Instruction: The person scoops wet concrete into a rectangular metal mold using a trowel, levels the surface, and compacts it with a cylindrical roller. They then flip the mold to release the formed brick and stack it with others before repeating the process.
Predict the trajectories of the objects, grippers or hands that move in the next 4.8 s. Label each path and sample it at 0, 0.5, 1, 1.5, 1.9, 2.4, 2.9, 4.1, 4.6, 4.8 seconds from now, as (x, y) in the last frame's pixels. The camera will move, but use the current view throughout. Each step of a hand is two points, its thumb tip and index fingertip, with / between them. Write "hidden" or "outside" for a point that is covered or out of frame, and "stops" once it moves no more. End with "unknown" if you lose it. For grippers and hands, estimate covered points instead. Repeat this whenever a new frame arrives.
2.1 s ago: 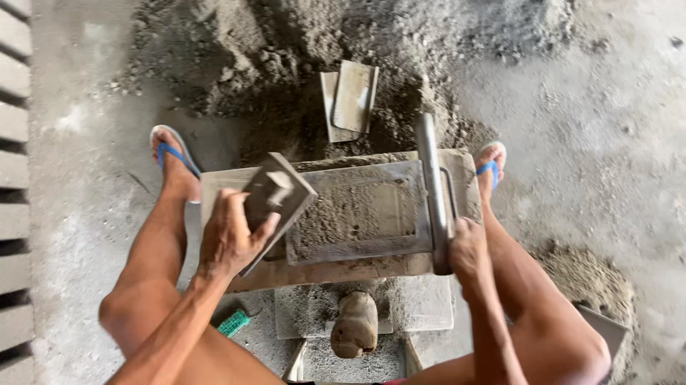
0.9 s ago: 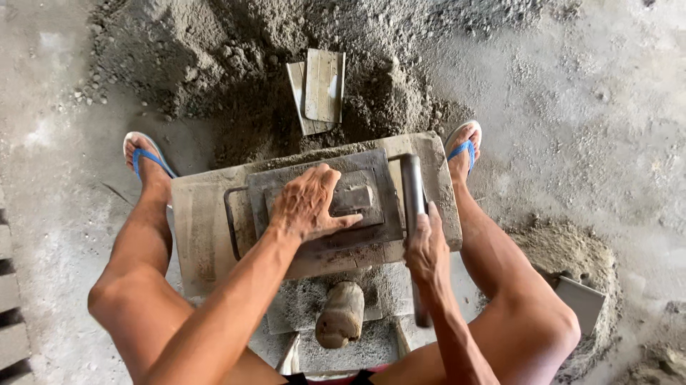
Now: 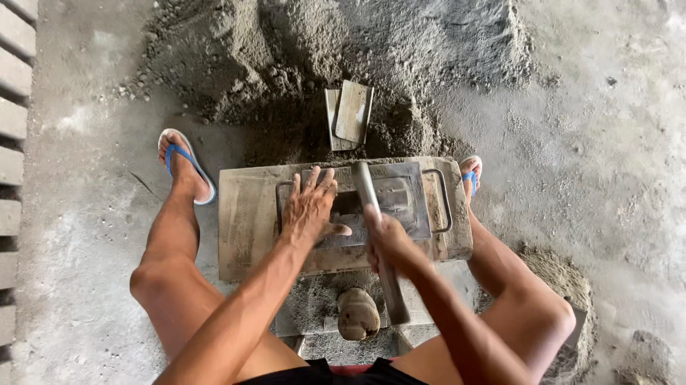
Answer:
dark metal press lid with handle: (354, 207) (361, 211) (362, 205) (366, 207) (367, 206) (367, 206) (363, 176) (372, 322) stops
steel cylindrical roller: (379, 242) (384, 232) (388, 241) (403, 244) (460, 193) (449, 192) stops
rectangular metal mold with handles: (359, 209) (359, 209) (359, 209) (359, 209) (363, 219) (363, 210) (361, 184) (367, 305) (363, 290) (363, 290)
left hand: (354, 238)/(333, 189) (351, 238)/(334, 193) (357, 241)/(336, 190) (359, 240)/(335, 191) (293, 181)/(282, 187) (290, 181)/(290, 187) (282, 181)/(289, 195) (312, 296)/(315, 304) (303, 290)/(303, 301) (241, 178)/(247, 167)
right hand: (377, 207)/(374, 227) (377, 202)/(372, 226) (374, 219)/(375, 242) (395, 217)/(386, 243) (456, 199)/(464, 206) (433, 171)/(428, 173) (409, 126)/(400, 124) (437, 285)/(430, 296) (420, 247)/(412, 254) (302, 243)/(294, 243)

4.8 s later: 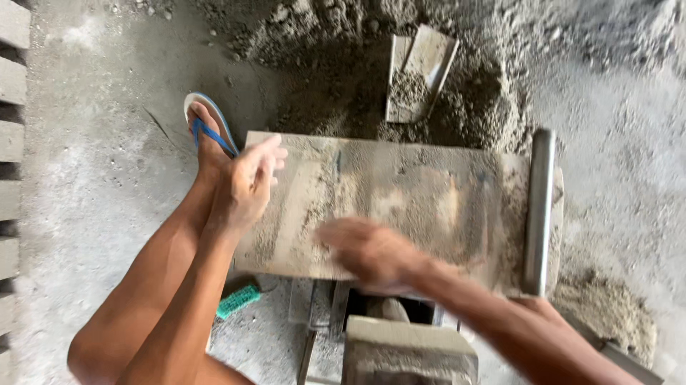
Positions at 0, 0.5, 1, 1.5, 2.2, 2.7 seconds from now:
dark metal press lid with handle: (412, 369) (412, 369) (425, 383) (419, 377) (272, 196) (286, 224)
left hand: (271, 160)/(281, 142) (310, 167)/(317, 164) outside/(433, 380) outside/(432, 375) (277, 211)/(262, 214) (331, 312)/(345, 309)
right hand: (340, 262)/(329, 256) (375, 170)/(362, 132) outside/(513, 375) outside (288, 203)/(272, 165) (525, 346)/(509, 326)

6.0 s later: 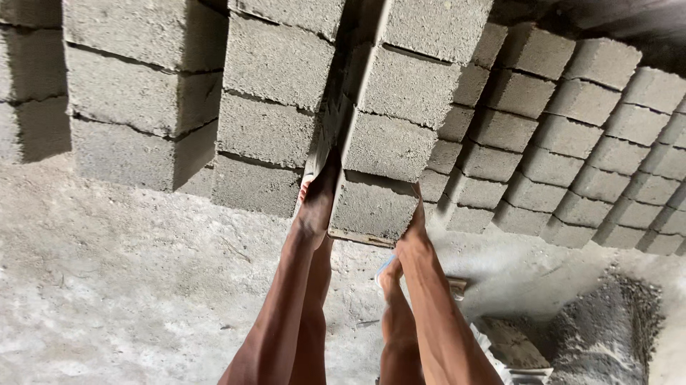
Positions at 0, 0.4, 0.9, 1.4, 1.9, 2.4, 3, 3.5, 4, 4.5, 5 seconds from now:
black rectangular base plate: (362, 238) (359, 232) (358, 228) (347, 346) outside outside outside outside outside outside outside
left hand: (337, 163)/(339, 150) (336, 157)/(339, 147) (324, 189)/(326, 167) (328, 335)/(345, 300) outside outside outside outside outside outside (441, 384)/(433, 371)
right hand: (392, 220)/(399, 196) (387, 224)/(396, 198) (407, 230)/(394, 211) (404, 325)/(396, 307) outside outside outside outside outside outside outside

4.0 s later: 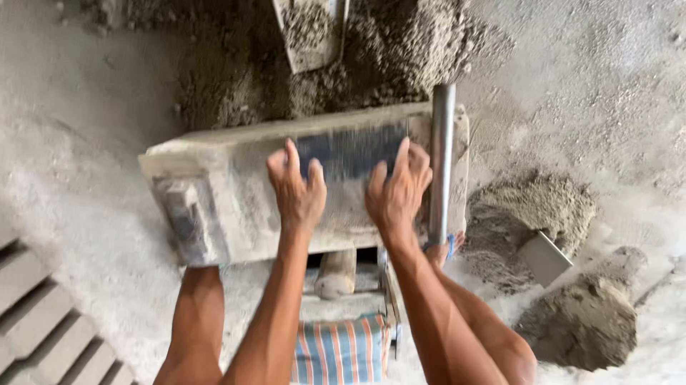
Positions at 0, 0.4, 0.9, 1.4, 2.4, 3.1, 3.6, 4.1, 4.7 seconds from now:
rectangular metal mold with handles: (343, 264) (343, 264) (343, 264) (343, 264) (343, 264) (350, 259) (342, 198) (345, 179) (345, 179)
black rectangular base plate: (349, 153) (334, 197) (334, 197) (334, 197) (334, 197) (334, 197) hidden hidden hidden
flat metal scoop with pale patch: (316, 27) (316, 27) (316, 27) (316, 27) (316, 27) (316, 27) (316, 27) (316, 27) outside
stool with striped seat: (338, 351) (338, 351) (335, 342) (345, 332) (345, 332) (345, 332) hidden hidden hidden
left hand: (314, 175)/(292, 153) (290, 233)/(275, 210) (284, 318)/(280, 311) (294, 301)/(300, 312) (320, 310)/(320, 308) (278, 267)/(279, 264) (229, 229)/(238, 216) (250, 63)/(259, 62) outside/(287, 8)
right hand: (382, 179)/(405, 151) (380, 236)/(392, 208) (399, 306)/(387, 318) (385, 277)/(381, 268) (391, 296)/(383, 273) (409, 256)/(415, 262) (447, 202)/(431, 205) (396, 31)/(393, 23) outside

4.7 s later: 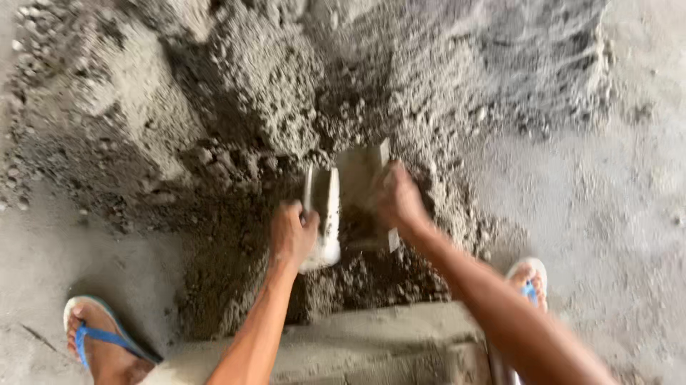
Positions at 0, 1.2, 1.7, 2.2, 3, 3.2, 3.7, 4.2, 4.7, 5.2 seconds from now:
flat metal scoop with pale patch: (367, 198) (380, 203) (386, 226) (478, 301) outside outside (398, 319) (332, 343) outside outside
flat metal scoop: (320, 217) (283, 229) (281, 238) (260, 313) outside outside (266, 295) outside outside outside
left hand: (310, 219)/(304, 231) (284, 249)/(285, 260) (275, 273)/(278, 268) outside outside outside outside/(260, 355) outside outside outside
right hand: (397, 161)/(386, 183) (375, 212)/(380, 231) (382, 242)/(379, 247) outside outside outside (435, 382)/outside outside outside outside

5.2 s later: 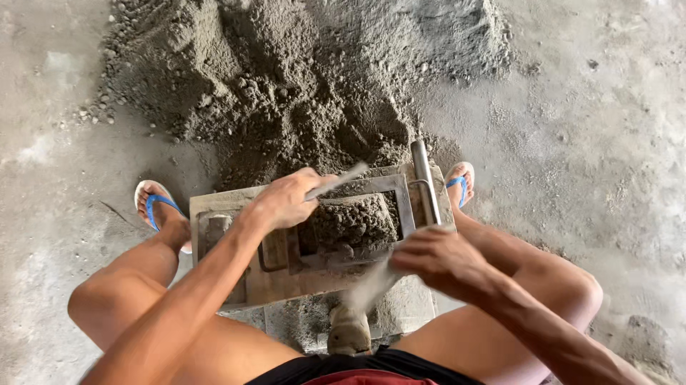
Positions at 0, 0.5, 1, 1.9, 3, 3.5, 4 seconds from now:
steel cylindrical roller: (427, 192) (427, 192) (427, 192) (427, 192) (427, 192) (429, 198) (444, 188)
flat metal scoop with pale patch: (375, 283) (477, 214) (386, 129) (344, 115) stops
flat metal scoop: (330, 185) (235, 207) (280, 148) (302, 131) stops
wooden tamper block with handle: hidden hidden hidden outside (126, 243) (356, 204) (352, 211)
left hand: (314, 206)/(324, 197) (234, 228)/(228, 203) (281, 132)/(278, 130) (125, 266)/(129, 260) (144, 237)/(124, 195) (403, 217)/(378, 192) (397, 228)/(378, 197)
right hand: (413, 265)/(389, 273) (488, 220)/(484, 228) (385, 119)/(395, 125) (254, 178)/(277, 189) (305, 188)/(323, 225) (423, 197)/(429, 190) (440, 186)/(441, 198)

